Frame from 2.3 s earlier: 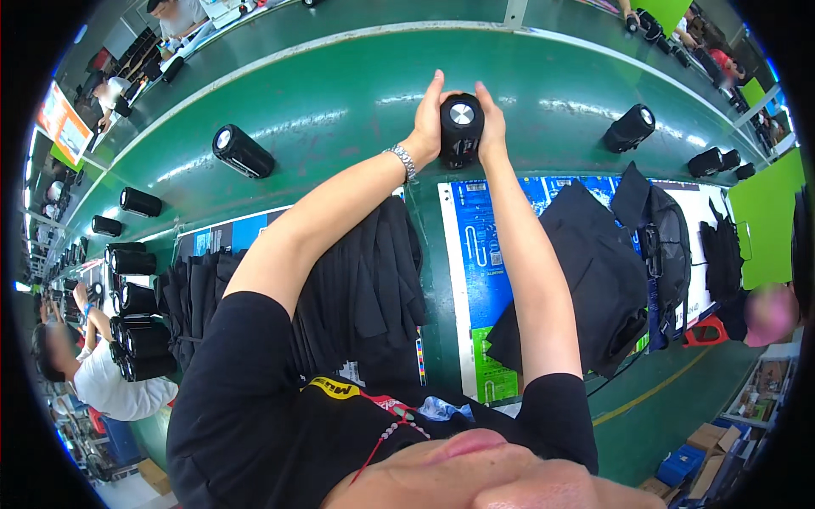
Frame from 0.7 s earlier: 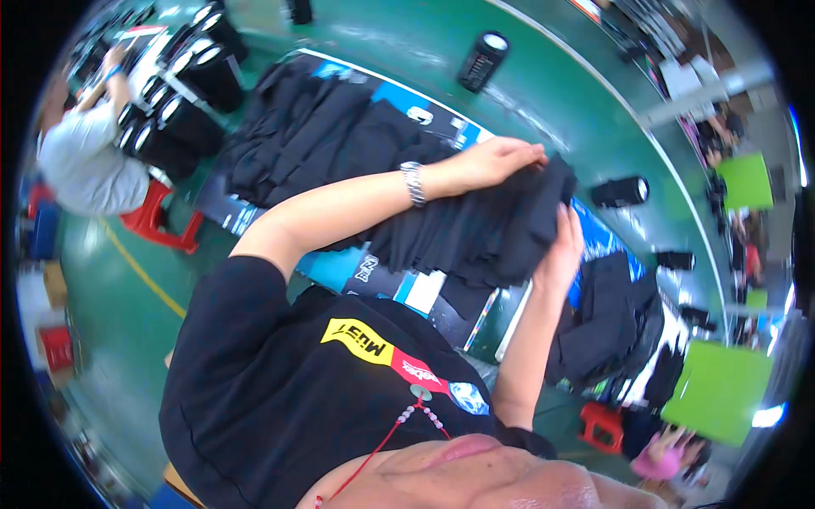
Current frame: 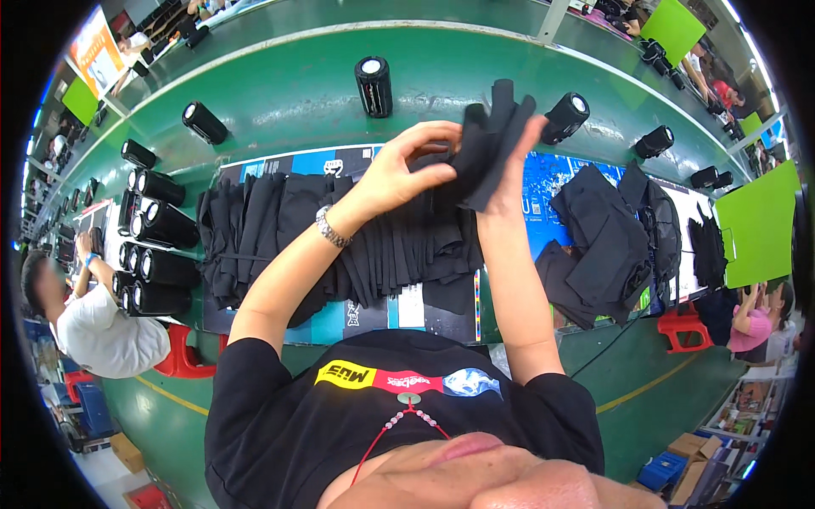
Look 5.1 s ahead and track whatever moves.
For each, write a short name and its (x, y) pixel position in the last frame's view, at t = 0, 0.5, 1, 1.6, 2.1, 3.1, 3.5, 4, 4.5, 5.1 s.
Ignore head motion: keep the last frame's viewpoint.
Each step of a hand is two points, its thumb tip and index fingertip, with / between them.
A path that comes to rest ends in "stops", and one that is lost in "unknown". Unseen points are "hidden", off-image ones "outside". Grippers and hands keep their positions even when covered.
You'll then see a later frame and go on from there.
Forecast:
black cylindrical speaker: (373, 87) (373, 87) (373, 87) (373, 87) (412, 90) (442, 94) (449, 94) (480, 106) (461, 61) (440, 84)
black fabric sleeve: (478, 146) (399, 129) (392, 159) (391, 150) (419, 86) (446, 83) (447, 102) (475, 115) (456, 63) (438, 90)
black fabric sleeve: (499, 143) (482, 169) (442, 205) (463, 206) (457, 125) (482, 116) (481, 139) (498, 161) (464, 137) (471, 141)
left hand: (453, 168)/(458, 132) (376, 96)/(404, 92) (388, 127)/(389, 112) (370, 123)/(394, 116) (388, 75)/(398, 72) (445, 57)/(452, 62) (434, 89)/(437, 89) (461, 84)/(466, 92) (406, 43)/(449, 36) (447, 58)/(444, 56)
right hand: (547, 119)/(489, 95) (498, 110)/(494, 120) (415, 141)/(402, 141) (415, 159)/(421, 148) (443, 77)/(447, 76) (468, 76)/(472, 79) (467, 94)/(472, 91) (493, 121)/(498, 117) (482, 74)/(465, 97) (437, 101)/(462, 72)

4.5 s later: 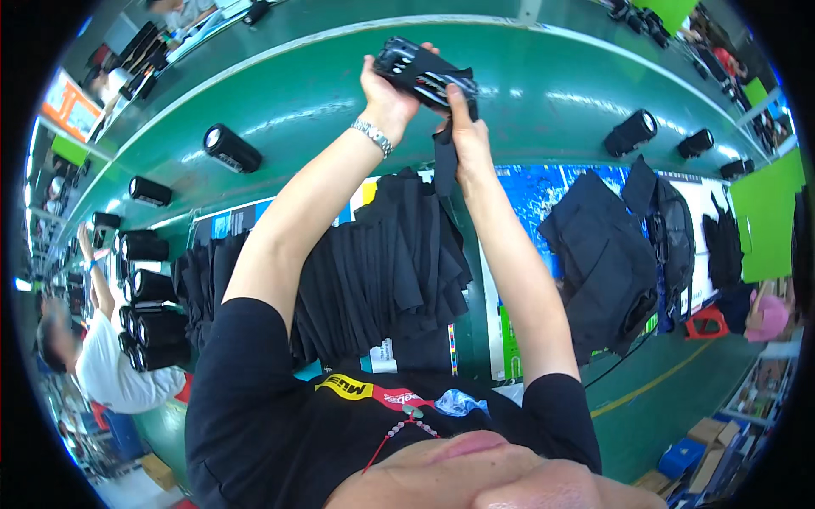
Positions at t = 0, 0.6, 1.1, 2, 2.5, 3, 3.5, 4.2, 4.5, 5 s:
black cylindrical speaker: (427, 76) (405, 109) (432, 105) (456, 106) (476, 106) (480, 111) (488, 123) stops
black fabric sleeve: (427, 73) (411, 107) (432, 88) (459, 113) (477, 114) hidden hidden hidden hidden hidden
black fabric sleeve: (444, 159) (452, 163) (463, 148) (478, 132) (497, 145) (461, 110) (312, 147) (309, 193) (301, 250) (339, 204)
black fabric sleeve: hidden hidden hidden hidden hidden hidden (411, 224) (366, 264) (368, 286) (406, 216)
left hand: (369, 57)/(417, 40) (415, 68)/(414, 65) (440, 67)/(425, 65) (432, 58)/(459, 75) (432, 71)/(447, 81) (463, 124)/(458, 122) (290, 132)/(314, 124) (256, 184)/(297, 167) (257, 207)/(291, 195) (296, 180)/(326, 171)
right hand: (456, 85)/(442, 111) (409, 121)/(436, 82) (426, 101)/(459, 86) (463, 59)/(463, 71) (494, 73)/(491, 91) (490, 79)/(464, 72) (391, 147)/(396, 152) (309, 189)/(321, 169) (293, 230)/(303, 219) (355, 148)/(349, 149)

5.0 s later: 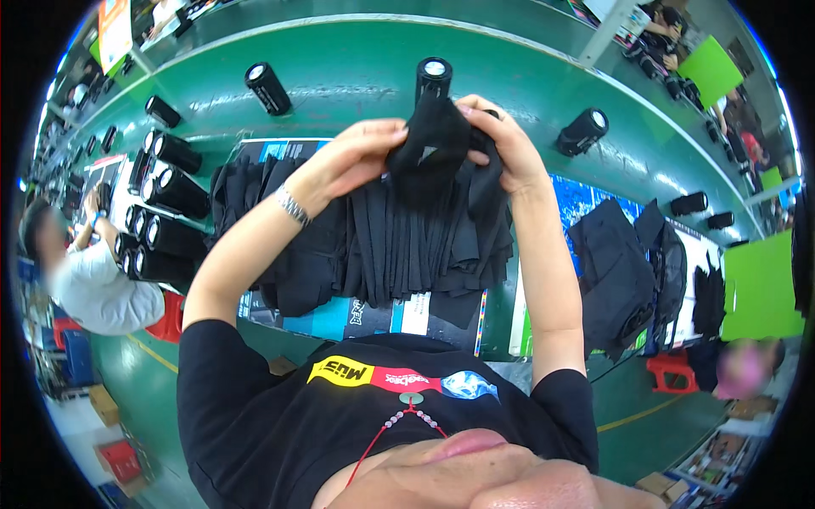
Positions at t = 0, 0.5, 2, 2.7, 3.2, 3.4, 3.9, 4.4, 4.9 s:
black cylindrical speaker: (433, 80) (433, 80) (480, 104) (494, 80) (486, 107) (492, 107) (505, 113) (508, 110) (514, 121)
black fabric sleeve: (429, 153) (433, 84) (473, 114) (487, 79) (483, 110) (494, 104) (513, 103) (517, 91) (519, 122)
black fabric sleeve: (485, 178) (463, 118) (503, 159) (497, 135) (505, 159) (506, 157) (519, 155) (547, 146) (547, 147)
left hand: (399, 120)/(422, 124) (426, 59)/(423, 64) (462, 79)/(461, 76) (452, 76)/(449, 75) (496, 77)/(481, 78) (501, 79)/(491, 81) (521, 84)/(513, 78) (515, 62)/(529, 81) (500, 87)/(517, 97)
right hand: (462, 111)/(454, 111) (464, 61)/(469, 64) (487, 119)/(489, 118) (490, 80)/(505, 73) (481, 106)/(505, 95) (491, 104)/(511, 97) (503, 100)/(515, 102) (550, 106)/(544, 108) (540, 96)/(532, 102)

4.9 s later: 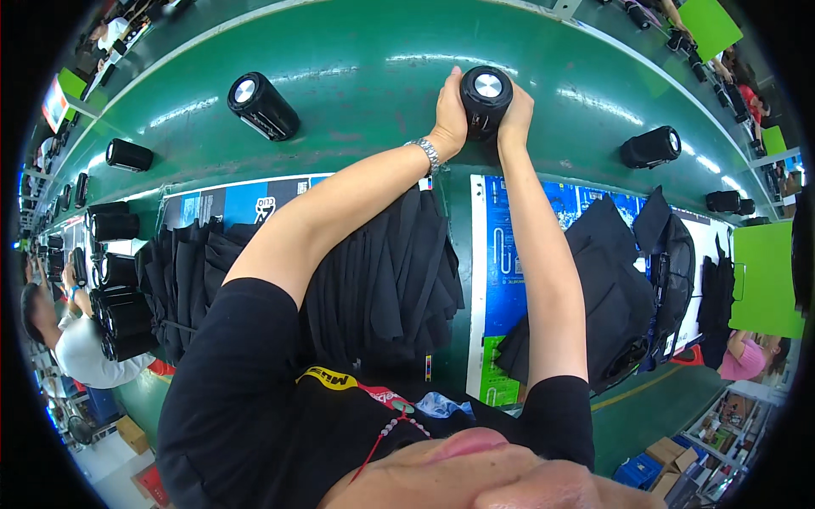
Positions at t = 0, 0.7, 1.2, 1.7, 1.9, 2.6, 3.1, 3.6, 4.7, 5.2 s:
black cylindrical speaker: (484, 102) (669, 195) stops
black cylindrical speaker: (264, 106) (264, 106) (264, 106) (264, 106) (264, 106) (264, 106) (353, 98) (403, 99) (441, 104) (437, 96)
black fabric sleeve: (520, 146) (513, 162) (399, 137) (340, 178) (338, 157) (357, 142) (400, 72) (414, 79) (437, 108) (426, 83)
left hand: (451, 68)/(479, 77) (469, 110)/(475, 127) (375, 181)/(376, 136) (325, 142)/(347, 125) (300, 124)/(324, 111) (310, 113)/(334, 111) (373, 54)/(373, 59) (388, 51)/(387, 64) (450, 56)/(446, 49) (371, 70)/(380, 76)
right hand: (512, 72)/(501, 80) (568, 101)/(533, 88) (378, 156)/(398, 144) (339, 197)/(346, 177) (345, 173)/(354, 157) (388, 113)/(370, 112) (427, 47)/(436, 44) (430, 75)/(422, 78) (467, 105)/(465, 106) (431, 73)/(446, 62)

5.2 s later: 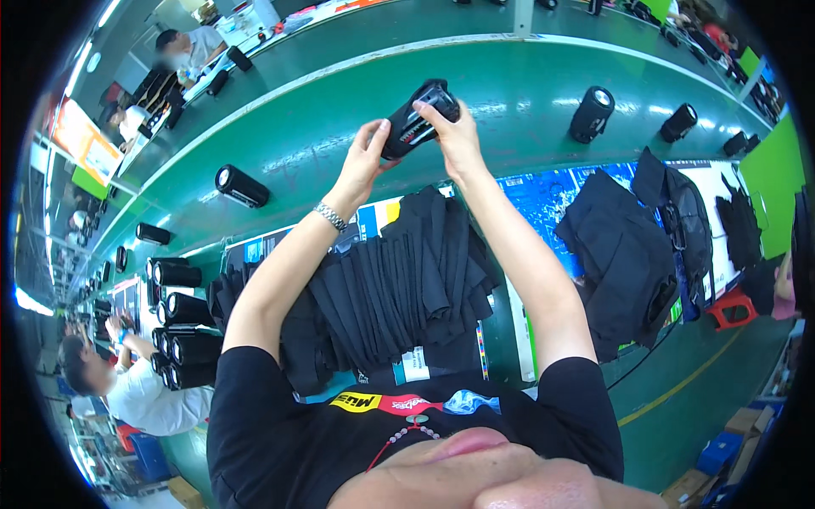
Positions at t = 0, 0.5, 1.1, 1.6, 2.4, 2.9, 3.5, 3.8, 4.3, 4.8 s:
black cylindrical speaker: (419, 121) (412, 133) (421, 128) (435, 126) (464, 125) (409, 168) stops
black fabric sleeve: (415, 118) (416, 133) (417, 113) (431, 109) (472, 134) hidden hidden hidden hidden hidden
black fabric sleeve: hidden hidden hidden hidden hidden hidden (445, 213) (394, 213) (351, 189) (348, 200)
black fabric sleeve: hidden hidden hidden hidden hidden hidden hidden hidden (426, 217) (402, 255)
left hand: (373, 118)/(382, 123) (405, 104)/(404, 106) (408, 103)/(404, 103) (422, 105)/(423, 102) (439, 96)/(460, 110) (371, 163)/(386, 161) (345, 189)/(377, 169) (370, 201)/(356, 183) (318, 172)/(327, 168) (319, 175)/(322, 172)
right hand: (414, 109)/(425, 99) (399, 146)/(431, 99) (403, 143)/(432, 106) (429, 116)/(439, 104) (482, 97)/(473, 103) (436, 226)/(459, 208) (453, 168)/(458, 166) (404, 170)/(412, 169) (417, 146)/(411, 146) (364, 191)/(355, 191)

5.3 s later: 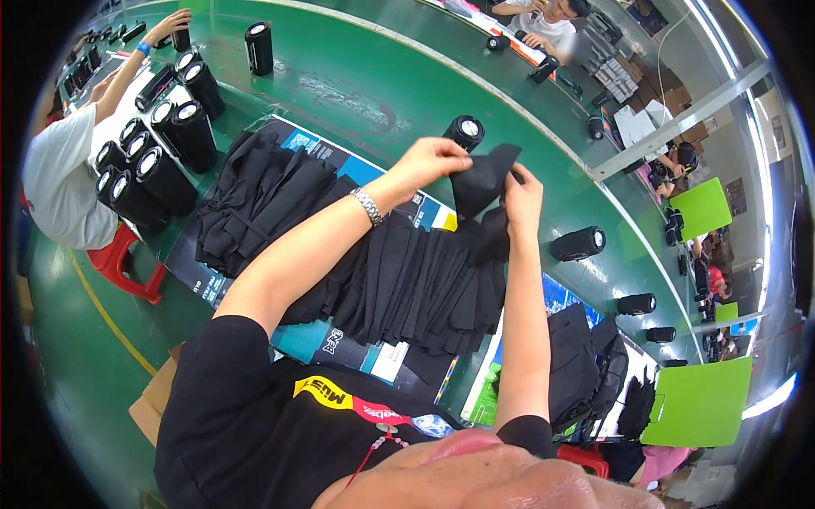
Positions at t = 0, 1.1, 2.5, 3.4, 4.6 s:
black cylindrical speaker: (462, 135) (466, 167) (511, 167) (514, 188) (515, 199)
black fabric sleeve: (481, 181) (473, 159) (510, 150) (519, 173) (507, 202)
black fabric sleeve: (485, 237) (493, 212) (538, 229) (509, 232) (508, 233)
left hand: (468, 161)/(467, 162) (487, 134)/(487, 144) (463, 86)/(471, 101) (529, 163)/(530, 162) (519, 162)/(518, 177)
right hand: (504, 168)/(500, 164) (493, 161)/(489, 165) (496, 168)/(526, 152) (510, 182)/(518, 178) (553, 195)/(542, 202)

